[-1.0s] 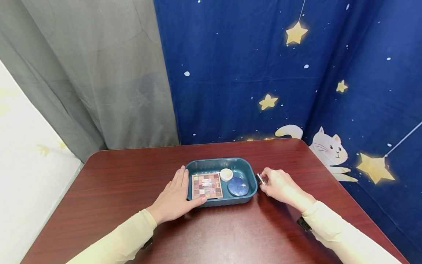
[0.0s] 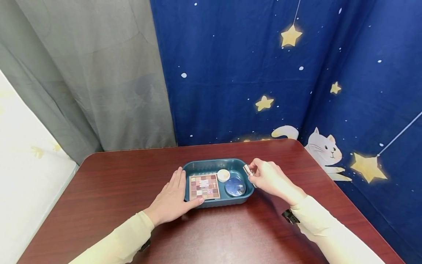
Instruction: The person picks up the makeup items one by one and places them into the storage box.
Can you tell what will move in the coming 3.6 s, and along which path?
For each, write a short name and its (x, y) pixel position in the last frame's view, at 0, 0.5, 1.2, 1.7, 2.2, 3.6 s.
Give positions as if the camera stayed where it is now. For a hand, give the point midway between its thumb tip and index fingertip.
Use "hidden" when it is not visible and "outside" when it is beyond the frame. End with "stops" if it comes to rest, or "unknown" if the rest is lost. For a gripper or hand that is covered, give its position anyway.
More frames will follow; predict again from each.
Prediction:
small metallic lipstick tube: (248, 171) (242, 171) (232, 175) (229, 178) (226, 183) (220, 186)
right hand: (246, 173) (240, 173) (229, 177) (227, 181) (225, 186) (218, 188)

